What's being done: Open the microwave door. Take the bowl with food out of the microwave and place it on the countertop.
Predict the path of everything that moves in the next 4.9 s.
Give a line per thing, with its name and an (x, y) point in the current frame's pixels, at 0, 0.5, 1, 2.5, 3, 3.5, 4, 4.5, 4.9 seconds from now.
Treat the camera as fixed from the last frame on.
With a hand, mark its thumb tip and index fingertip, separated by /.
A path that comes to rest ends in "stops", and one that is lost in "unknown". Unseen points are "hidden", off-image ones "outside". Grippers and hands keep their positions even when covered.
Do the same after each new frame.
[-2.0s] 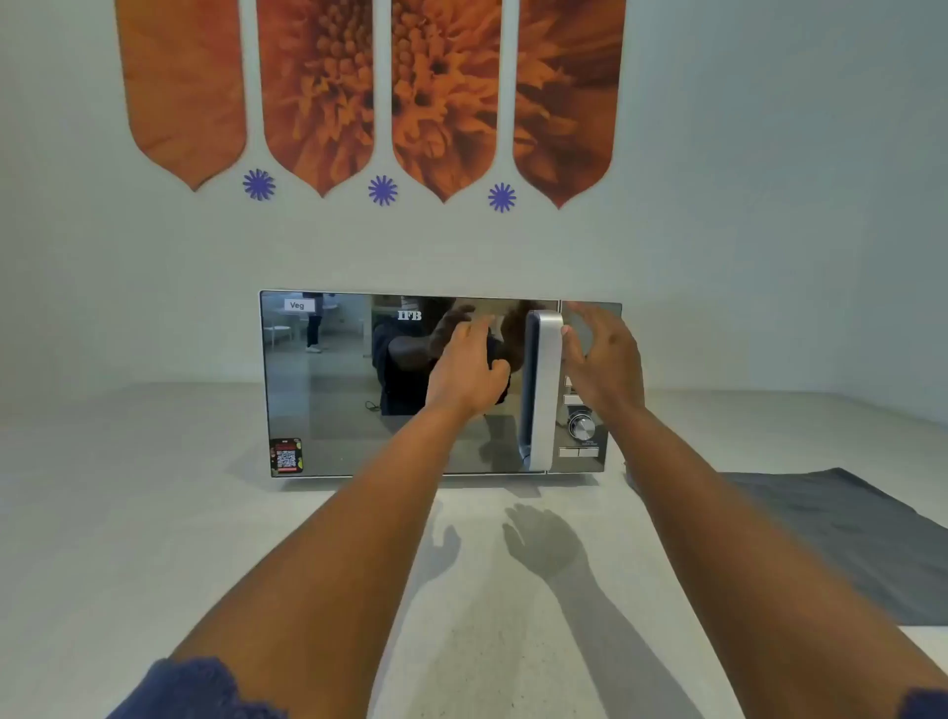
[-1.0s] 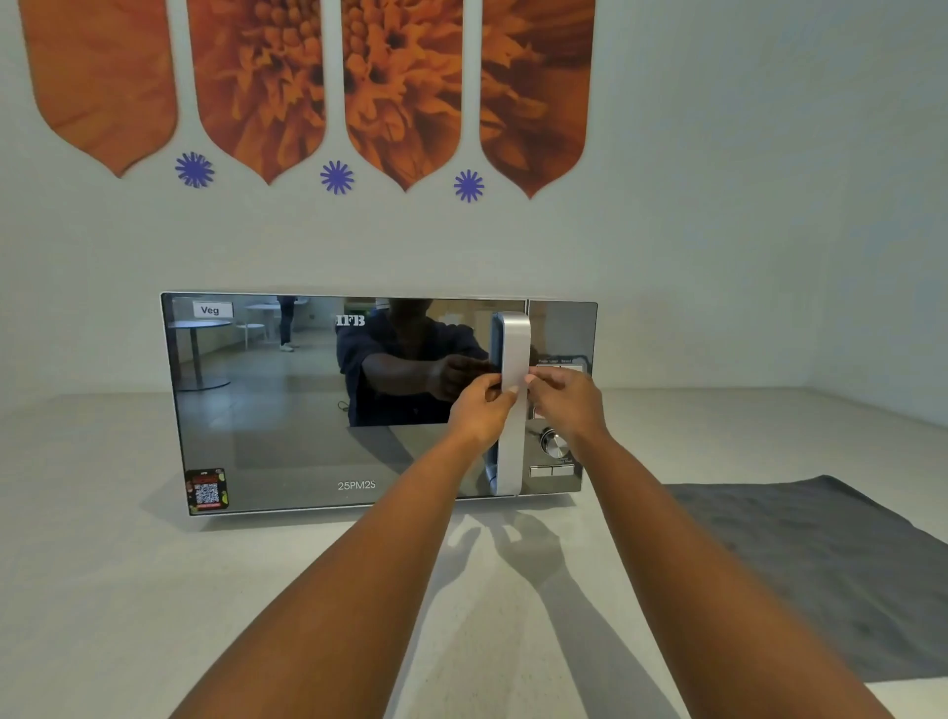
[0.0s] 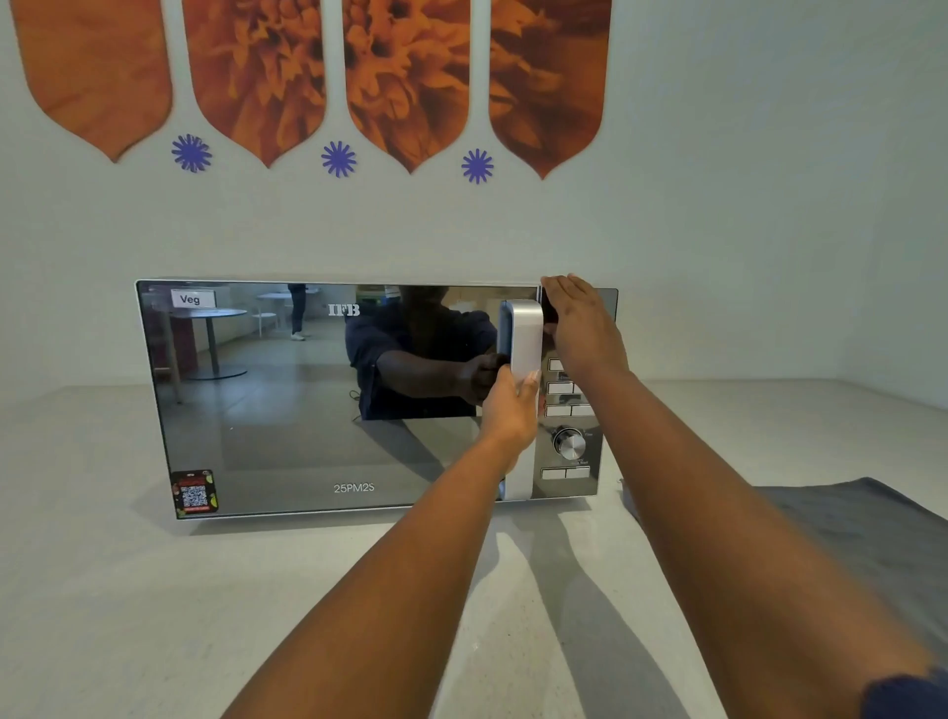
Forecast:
mirrored microwave door with silver handle: (347, 397) (349, 399) (345, 403) (113, 514) (23, 499) outside stops
left hand: (535, 369)/(520, 369) (539, 371)/(524, 368) (548, 386)/(538, 384) unknown
right hand: (556, 317)/(550, 268) (565, 314)/(552, 266) (557, 312)/(525, 279) outside outside outside (369, 362)/(351, 316) (410, 369)/(409, 355) (383, 375)/(402, 368)

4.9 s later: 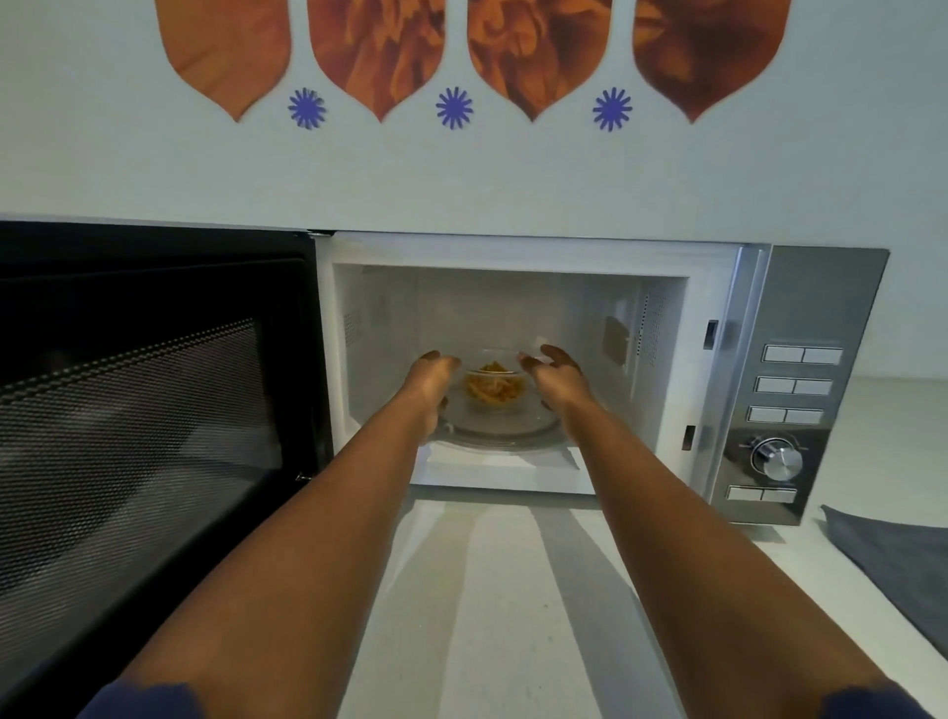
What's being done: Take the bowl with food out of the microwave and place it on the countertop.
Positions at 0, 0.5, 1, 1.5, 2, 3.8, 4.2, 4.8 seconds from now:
glass bowl of orange snacks: (493, 383) (494, 383) (500, 375) (505, 365) (561, 414) outside outside outside
left hand: (456, 362)/(446, 357) (465, 358)/(458, 363) (479, 355)/(472, 359) (475, 350)/(476, 347) (501, 392)/(492, 366) outside outside outside
right hand: (520, 353)/(536, 346) (522, 356)/(524, 377) (529, 355)/(522, 370) (535, 340)/(528, 359) (590, 375)/(579, 397) outside outside outside

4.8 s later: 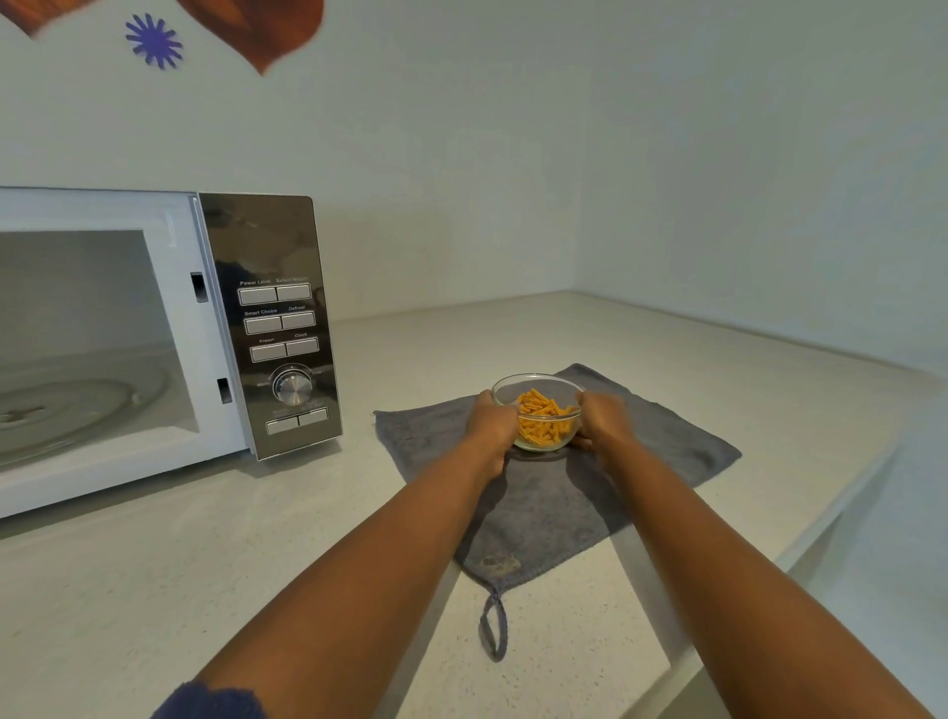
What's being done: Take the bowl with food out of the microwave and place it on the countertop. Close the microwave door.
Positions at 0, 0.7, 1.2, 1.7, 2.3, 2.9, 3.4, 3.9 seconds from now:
left hand: (513, 407)/(502, 396) (370, 324)/(337, 270) unknown
right hand: (575, 400)/(563, 405) (449, 298)/(435, 276) (39, 250)/(15, 214) unknown

